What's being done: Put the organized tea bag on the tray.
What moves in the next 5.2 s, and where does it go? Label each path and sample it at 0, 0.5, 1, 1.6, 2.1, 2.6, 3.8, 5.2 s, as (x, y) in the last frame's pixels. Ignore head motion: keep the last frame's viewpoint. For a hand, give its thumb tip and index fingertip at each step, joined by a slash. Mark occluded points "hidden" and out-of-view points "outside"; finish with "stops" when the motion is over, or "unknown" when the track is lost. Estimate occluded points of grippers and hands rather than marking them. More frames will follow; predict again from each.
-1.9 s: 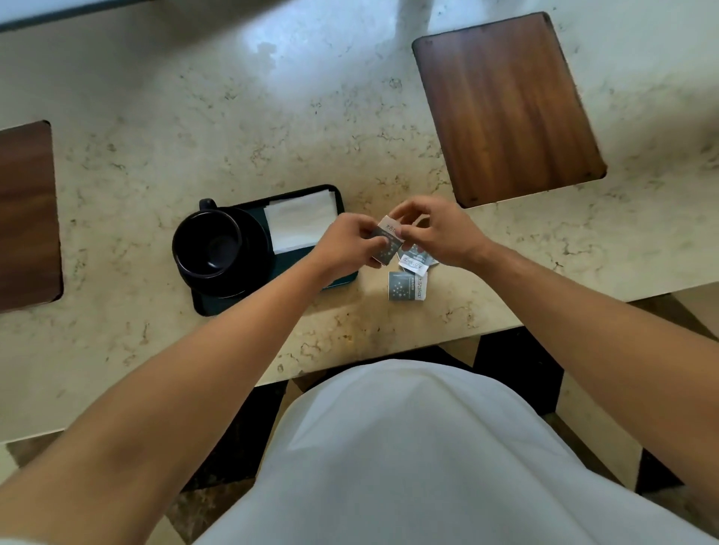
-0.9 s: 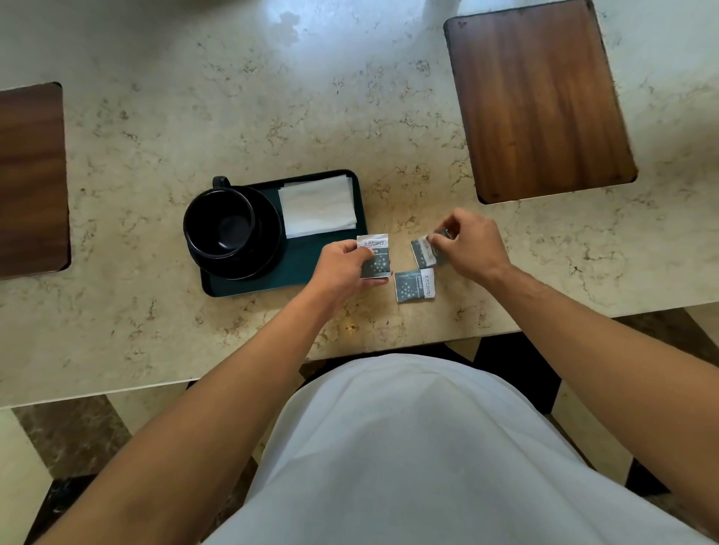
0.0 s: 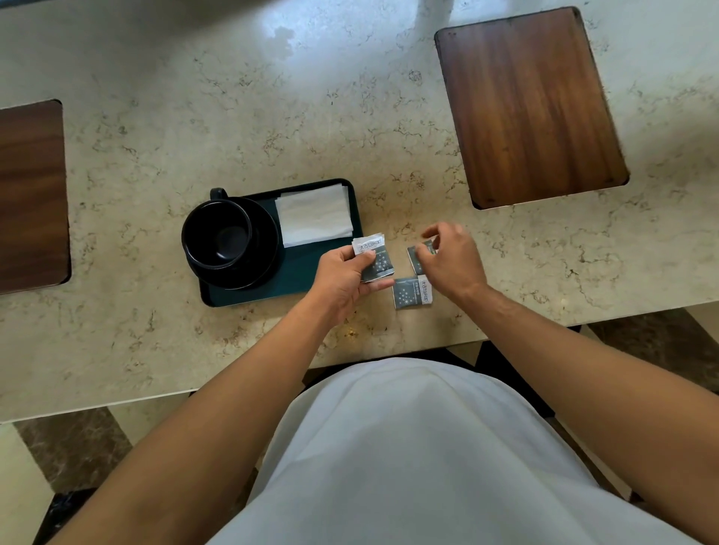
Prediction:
stack of grey-and-white tea bags: (374, 258) (368, 261) (375, 263) (361, 260) (355, 264) (350, 275) (318, 269) (336, 260)
grey-and-white tea bag: (421, 257) (426, 251) (379, 261) hidden hidden hidden hidden hidden
grey-and-white tea bag: (412, 292) (412, 292) (412, 292) (411, 292) (412, 258) (365, 272) hidden hidden
left hand: (373, 255)/(380, 255) (366, 258)/(372, 256) (369, 273)/(383, 258) (363, 277)/(369, 258) (358, 281)/(363, 260) (346, 282)/(359, 268) (303, 271)/(315, 260) (319, 255)/(318, 263)
right hand: (416, 243)/(425, 237) (421, 252)/(437, 240) (377, 263)/(374, 235) (409, 290)/(416, 267) (415, 259)/(415, 252) (366, 265)/(368, 257) (326, 264)/(331, 262) (350, 249)/(355, 259)

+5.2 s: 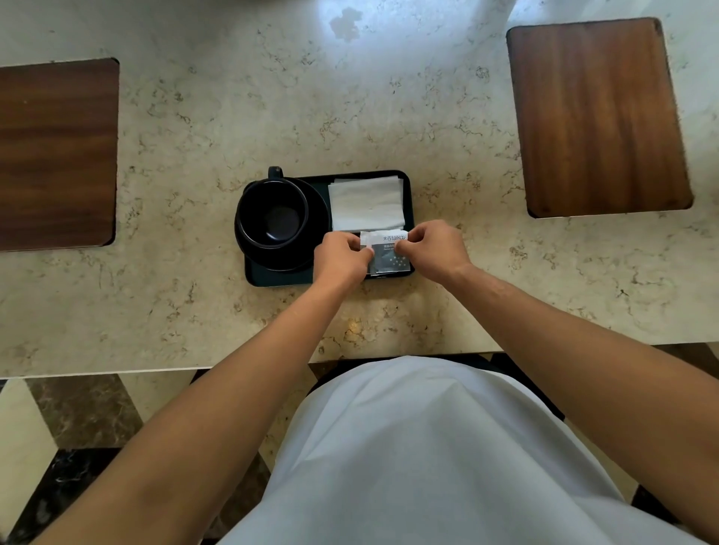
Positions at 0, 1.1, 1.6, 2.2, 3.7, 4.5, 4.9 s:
left hand: (368, 246)/(366, 254) (369, 253)/(348, 228) (367, 259)/(361, 234) (368, 263)/(363, 237) (367, 251)/(351, 220) (366, 261)/(360, 231) (363, 260)/(350, 230)
right hand: (401, 243)/(405, 254) (396, 238)/(409, 243) (385, 248)/(380, 225) (385, 245)/(385, 223) (397, 239)/(393, 213) (397, 249)/(397, 234) (396, 242)/(398, 224)

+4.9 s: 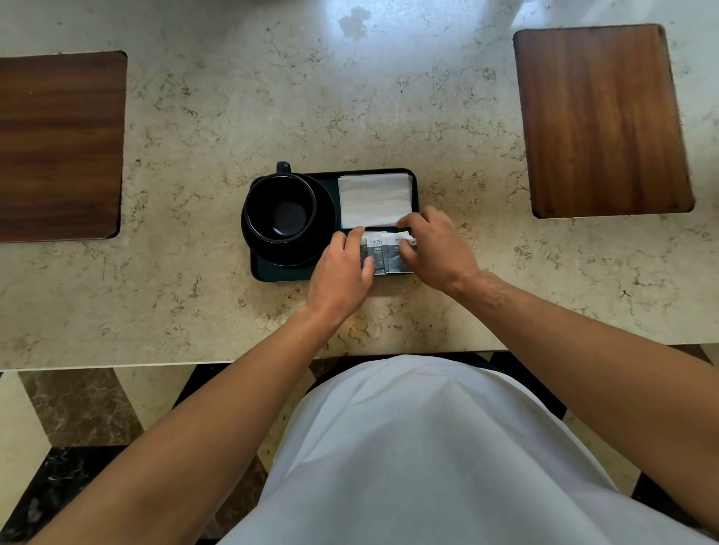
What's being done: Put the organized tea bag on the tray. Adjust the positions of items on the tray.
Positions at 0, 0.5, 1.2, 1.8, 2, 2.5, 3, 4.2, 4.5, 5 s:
stack of grey-and-white tea bags: (385, 253) (370, 260) stops
left hand: (369, 257)/(357, 227) (353, 270)/(345, 242) (309, 280)/(296, 257) (290, 250)/(245, 202) (291, 248)/(246, 199) (295, 243)/(246, 195) (297, 243)/(247, 196) (244, 218)/(249, 199) (247, 221)/(248, 205) (236, 217)/(241, 208)
right hand: (403, 239)/(404, 221) (386, 265)/(400, 221) (372, 282)/(379, 233) (307, 191)/(310, 170) (306, 186)/(303, 171) (317, 187)/(299, 169) (315, 185)/(306, 181) (326, 207)/(313, 194) (323, 206)/(312, 191) (327, 200)/(315, 191)

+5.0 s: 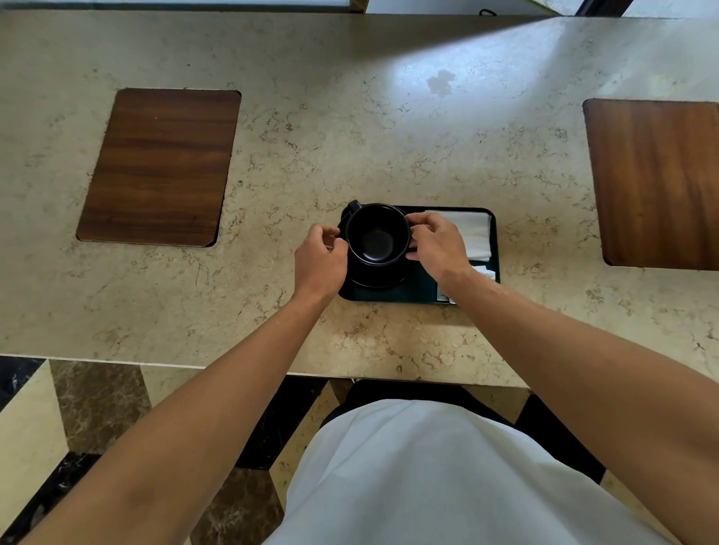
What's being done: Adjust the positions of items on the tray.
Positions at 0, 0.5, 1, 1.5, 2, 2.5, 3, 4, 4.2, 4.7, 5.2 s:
left hand: (338, 238)/(342, 230) (347, 247)/(349, 230) (352, 267)/(350, 247) (352, 263)/(351, 245) (332, 256)/(324, 244) (335, 258)/(335, 252) (334, 254)/(321, 237) (329, 247)/(320, 217) (368, 212)/(369, 188) (456, 242)/(457, 221) (453, 263)/(450, 233)
right hand: (419, 231)/(407, 222) (411, 230)/(404, 221) (411, 223)/(392, 214) (410, 229)/(394, 215) (432, 235)/(427, 226) (425, 252)/(426, 233) (423, 248)/(422, 230) (441, 240)/(437, 223) (475, 236)/(471, 222) (496, 241)/(495, 230) (485, 243)/(484, 218)

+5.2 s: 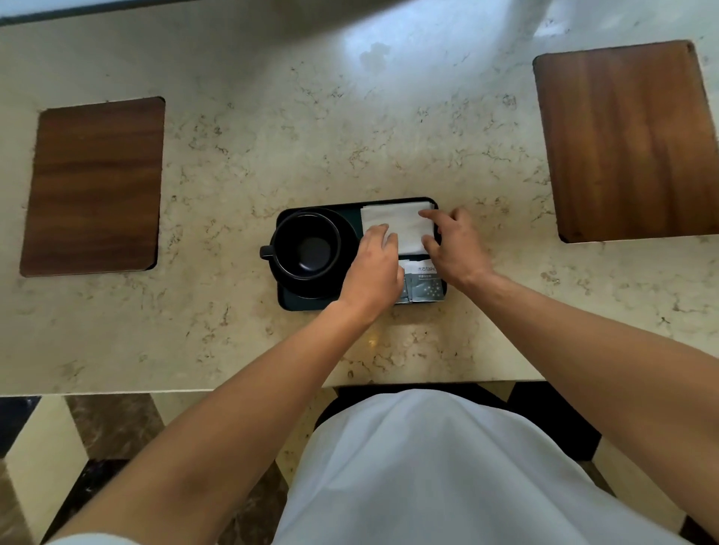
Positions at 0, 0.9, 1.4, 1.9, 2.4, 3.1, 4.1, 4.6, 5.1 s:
stack of grey-and-white tea bags: (417, 282) (417, 282) (418, 283) (407, 282) (408, 281) (415, 281) (400, 282) (400, 281) (407, 282)
left hand: (393, 261)/(388, 229) (400, 246)/(388, 230) (393, 282)/(390, 263) (387, 298)/(395, 275) (388, 297)/(389, 278) (401, 297)/(404, 271) (388, 313)/(387, 276) (384, 314)/(387, 276) (391, 313)/(396, 275)
right hand: (427, 235)/(425, 208) (426, 239)/(429, 205) (435, 254)/(433, 242) (415, 281)/(422, 256) (414, 287)/(427, 256) (416, 286)/(427, 256) (405, 287)/(418, 259) (405, 286)/(416, 262) (413, 286)/(425, 258)

